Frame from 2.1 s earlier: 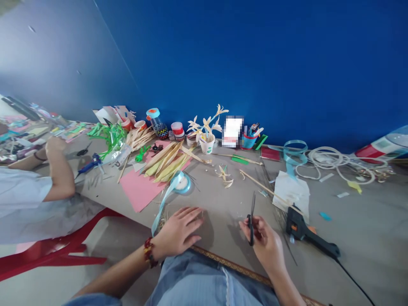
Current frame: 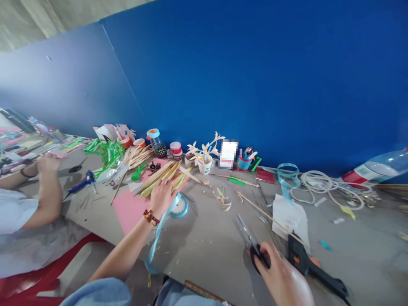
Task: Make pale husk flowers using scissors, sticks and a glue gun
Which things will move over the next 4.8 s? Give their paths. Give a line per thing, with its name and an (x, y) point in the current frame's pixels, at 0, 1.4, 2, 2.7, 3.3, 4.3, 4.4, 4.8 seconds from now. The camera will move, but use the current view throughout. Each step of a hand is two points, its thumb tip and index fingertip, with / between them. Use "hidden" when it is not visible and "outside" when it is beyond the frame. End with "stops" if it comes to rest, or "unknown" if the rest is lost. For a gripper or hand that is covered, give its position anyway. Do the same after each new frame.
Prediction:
black-handled scissors: (253, 243) (263, 249) stops
pale corn husk strip: hidden (239, 241) (247, 238) (251, 239) (253, 245) (252, 243) (252, 243) (250, 247)
left hand: (177, 189)/(175, 187) (236, 248)/(233, 255) (237, 251)/(234, 254) (233, 247)/(231, 257) (232, 253)/(232, 259) (238, 263)/(231, 259) (238, 265)/(230, 259) (238, 274)/(231, 265)
right hand: (256, 255)/(261, 257) (244, 230)/(245, 245) (240, 240)/(241, 249) (241, 239)/(241, 251) (241, 249)/(240, 251) (251, 238)/(256, 239) (252, 237)/(257, 238) (254, 232)/(260, 237)

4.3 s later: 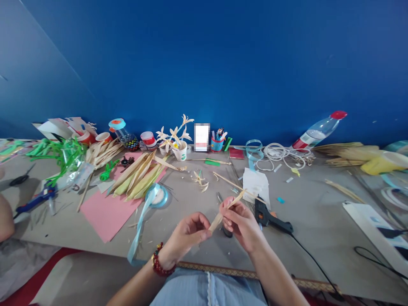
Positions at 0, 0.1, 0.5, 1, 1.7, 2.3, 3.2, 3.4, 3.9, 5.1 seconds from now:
pale corn husk strip: (224, 212) (223, 213) (222, 216) (225, 214) (216, 187) (221, 186) (204, 203) (203, 207) (228, 211) (210, 214)
thin wooden stick: (234, 185) (234, 185) (234, 185) (234, 185) (233, 184) (219, 204) (220, 230) (221, 234) (225, 227) (227, 226)
left hand: (212, 232)/(208, 230) (212, 234)/(207, 231) (212, 241)/(208, 236) (210, 230)/(207, 236) (197, 213)/(198, 219) (200, 207)/(201, 212) (206, 220)/(207, 224) (204, 221)/(205, 228) (202, 218)/(202, 226) (208, 226)/(208, 232)
right hand: (222, 209)/(227, 209) (222, 208)/(228, 207) (225, 203)/(231, 206) (232, 200)/(239, 203) (231, 183)/(231, 185) (219, 204)/(218, 210) (214, 217)/(223, 240) (216, 219)/(227, 243) (225, 219)/(228, 245) (224, 217)/(233, 247)

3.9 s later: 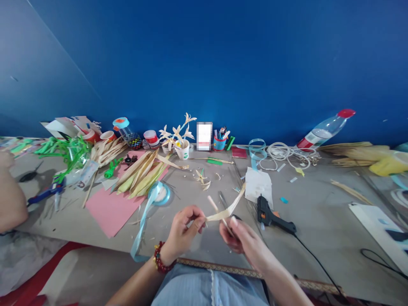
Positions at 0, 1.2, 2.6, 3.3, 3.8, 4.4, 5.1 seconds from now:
pale corn husk strip: (229, 210) (212, 212) (218, 222) (219, 225) (226, 222) (203, 216) (214, 210)
thin wooden stick: (226, 225) (228, 224) (219, 231) (235, 231) (256, 234) (244, 212) (232, 190)
left hand: (203, 216)/(203, 224) (209, 224)/(209, 229) (208, 224)/(208, 231) (197, 226)/(198, 232) (191, 226)/(191, 232) (192, 219)/(194, 222) (203, 221)/(205, 223)
right hand: (227, 217)/(229, 243) (226, 215)/(235, 245) (214, 231)/(227, 251) (233, 221)/(247, 248) (252, 217)/(265, 243) unknown

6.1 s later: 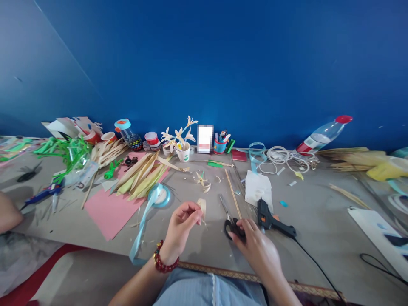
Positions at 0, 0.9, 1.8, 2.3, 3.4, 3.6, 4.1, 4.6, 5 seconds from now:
black-handled scissors: (230, 219) (224, 239) (224, 236) (224, 237) (225, 241) (226, 240) (233, 215) (222, 230) (221, 231)
pale corn husk strip: (201, 208) (207, 207) (211, 206) (211, 205) (210, 210) (210, 210) (215, 217) (209, 205) (212, 206)
left hand: (201, 211)/(200, 215) (205, 211)/(205, 217) (212, 214)/(212, 221) (212, 214)/(211, 221) (211, 217)/(208, 223) (211, 217)/(208, 223) (214, 218)/(212, 224) (208, 206)/(207, 209) (211, 206)/(210, 210)
right hand: (235, 231)/(237, 227) (227, 254)/(226, 250) (224, 247)/(225, 248) (225, 248)/(226, 249) (226, 252)/(229, 254) (225, 251)/(229, 255) (221, 229)/(223, 222) (219, 240)/(220, 239) (219, 242)/(220, 245)

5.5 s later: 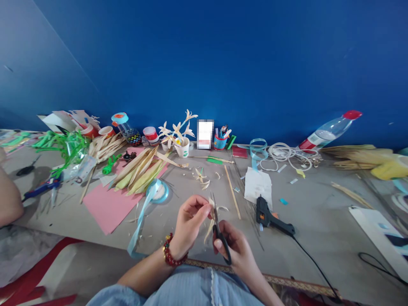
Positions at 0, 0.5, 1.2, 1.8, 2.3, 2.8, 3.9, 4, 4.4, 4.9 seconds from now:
black-handled scissors: (218, 230) (218, 231) (227, 226) (233, 205) (240, 207) (235, 213) (220, 233) (220, 233) (222, 234) (224, 235)
pale corn husk strip: (211, 204) (211, 204) (210, 208) (216, 216) (214, 213) (211, 212) (208, 213) stops
left hand: (210, 204)/(210, 210) (210, 206)/(210, 212) (211, 207)/(209, 212) (219, 221)/(215, 227) (211, 216)/(210, 212) (211, 211)/(210, 218) (208, 216)/(207, 220) (209, 217)/(207, 221) (209, 217)/(206, 222) (207, 219)/(205, 224)
right hand: (213, 241)/(219, 241) (213, 241)/(220, 243) (221, 233)/(224, 236) (219, 221)/(222, 211) (220, 212)/(225, 207) (215, 219)/(221, 213) (216, 246)/(228, 243) (216, 246)/(228, 244) (218, 246)/(229, 245) (219, 247)/(234, 245)

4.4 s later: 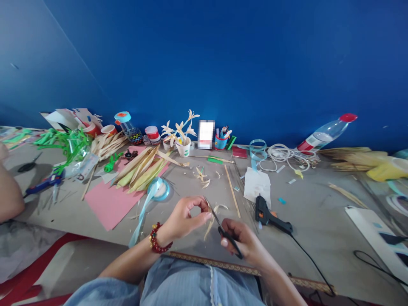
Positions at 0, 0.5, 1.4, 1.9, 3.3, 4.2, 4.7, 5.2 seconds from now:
black-handled scissors: (222, 229) (224, 231) (223, 211) (228, 211) (224, 217) (214, 228) stops
pale corn husk strip: (210, 209) (209, 209) (206, 211) (208, 216) (208, 208) (208, 201) stops
left hand: (210, 213)/(207, 218) (208, 215)/(206, 220) (205, 210)/(201, 214) (203, 211)/(202, 215) (206, 209)/(204, 210) (208, 204)/(205, 206) stops
right hand: (218, 241)/(229, 241) (220, 242)/(234, 241) (209, 218)/(214, 210) (211, 217)/(219, 211) (217, 222)/(216, 223) (210, 236)/(210, 237) (207, 239)/(214, 240) (209, 237)/(216, 239)

